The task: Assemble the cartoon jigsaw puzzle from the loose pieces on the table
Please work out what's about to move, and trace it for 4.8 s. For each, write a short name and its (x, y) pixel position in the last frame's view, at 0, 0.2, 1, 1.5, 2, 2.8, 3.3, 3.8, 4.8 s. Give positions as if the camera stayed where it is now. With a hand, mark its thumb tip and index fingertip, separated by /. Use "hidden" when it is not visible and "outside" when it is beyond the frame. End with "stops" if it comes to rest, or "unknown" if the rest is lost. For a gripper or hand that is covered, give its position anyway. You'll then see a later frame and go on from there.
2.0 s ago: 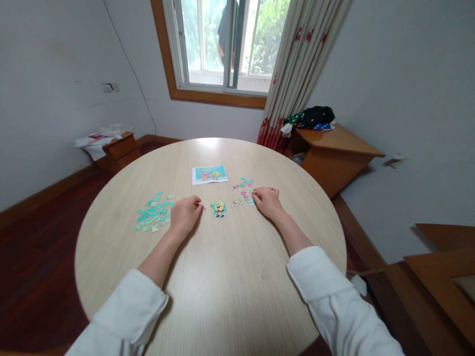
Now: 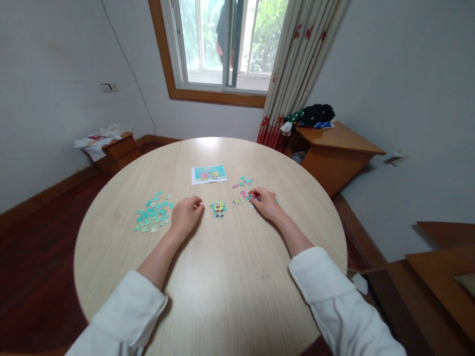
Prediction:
teal and pink puzzle piece: (251, 196) (251, 195) (256, 186) (253, 188) (252, 189) (250, 190) (250, 191) (250, 191) (247, 195)
right hand: (251, 199)/(248, 196) (251, 198)/(248, 196) (253, 189)/(255, 182) (251, 189)/(253, 186) (252, 189)/(249, 187) (252, 191)/(248, 188) (251, 191)/(248, 189) (250, 192)/(247, 190) (246, 194)/(246, 194)

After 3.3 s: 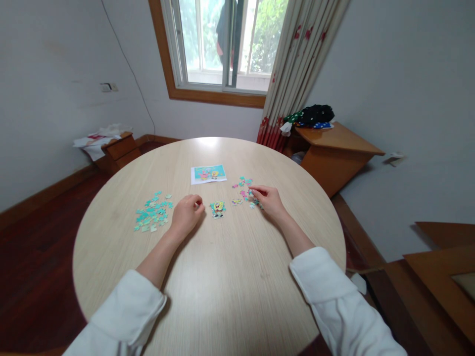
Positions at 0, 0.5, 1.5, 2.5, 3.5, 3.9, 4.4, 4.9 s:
teal and pink puzzle piece: (249, 191) (249, 191) (247, 195) (245, 196) (226, 209) (226, 209) (227, 208) (221, 209)
left hand: (200, 206)/(202, 207) (200, 206)/(201, 208) (199, 207)/(200, 208) (200, 207)/(200, 209) (211, 217)/(222, 217) (211, 218)/(221, 219) (212, 218)/(223, 219) (221, 215)/(222, 210)
right hand: (251, 191)/(247, 189) (249, 192)/(247, 190) (246, 194)/(245, 194) (245, 195)/(243, 194) (228, 210)/(225, 210) (227, 211)/(225, 210) (229, 207)/(226, 207) (223, 209)/(220, 209)

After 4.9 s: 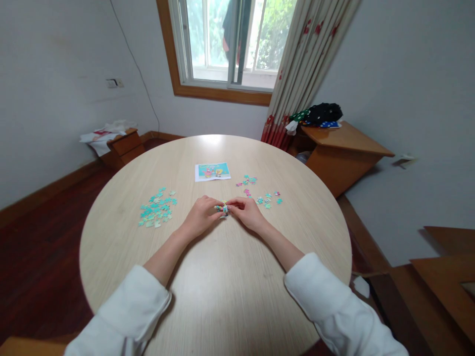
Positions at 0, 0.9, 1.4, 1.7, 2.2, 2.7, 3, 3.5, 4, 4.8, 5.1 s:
teal and pink puzzle piece: (225, 208) (212, 202) (215, 205) (216, 207) (216, 208) (216, 209) (216, 209) hidden hidden hidden hidden
left hand: (224, 214)/(225, 208) (208, 202)/(212, 201) (213, 204)/(214, 204) (214, 206)/(215, 207) (215, 208)/(217, 209) (214, 209)/(216, 210) (214, 209)/(215, 211) stops

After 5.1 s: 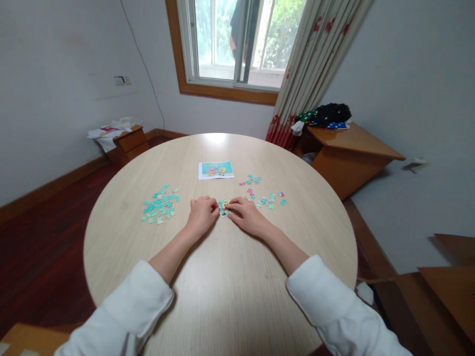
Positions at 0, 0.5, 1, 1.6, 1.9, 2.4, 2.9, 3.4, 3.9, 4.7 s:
turquoise puzzle piece: (272, 197) (272, 197) (272, 197) (270, 197) (268, 198) (265, 198) (262, 197) (263, 189) (260, 190) (232, 205)
left hand: (217, 208)/(217, 212) (217, 208)/(217, 212) (215, 204)/(214, 208) (209, 200)/(209, 203) (209, 202)/(210, 204) (209, 203)/(210, 204) (208, 201)/(210, 203) (208, 200)/(210, 201) (209, 199)/(211, 200) (227, 208)/(228, 204)
right hand: (228, 215)/(223, 209) (228, 214)/(223, 207) (236, 206)/(232, 207) (255, 197)/(252, 198) (268, 196)/(266, 196) (263, 202)/(264, 199) (262, 199)/(262, 201) (263, 192)/(260, 192) (262, 192)/(256, 187) (234, 205)/(233, 204)

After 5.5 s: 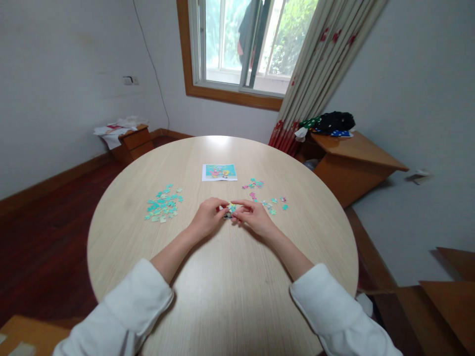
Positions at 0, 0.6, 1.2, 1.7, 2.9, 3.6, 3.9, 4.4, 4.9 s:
turquoise puzzle piece: (232, 209) (232, 210) (232, 210) (237, 205) (241, 202) (241, 203) (239, 205) (234, 210) (233, 210)
right hand: (231, 214)/(229, 205) (230, 212)/(231, 208) (230, 213)/(234, 208) (234, 210)/(236, 205) (240, 207)/(239, 199) (241, 207)/(238, 200) (239, 208)/(235, 200) (234, 212)/(234, 201) (233, 213)/(233, 201)

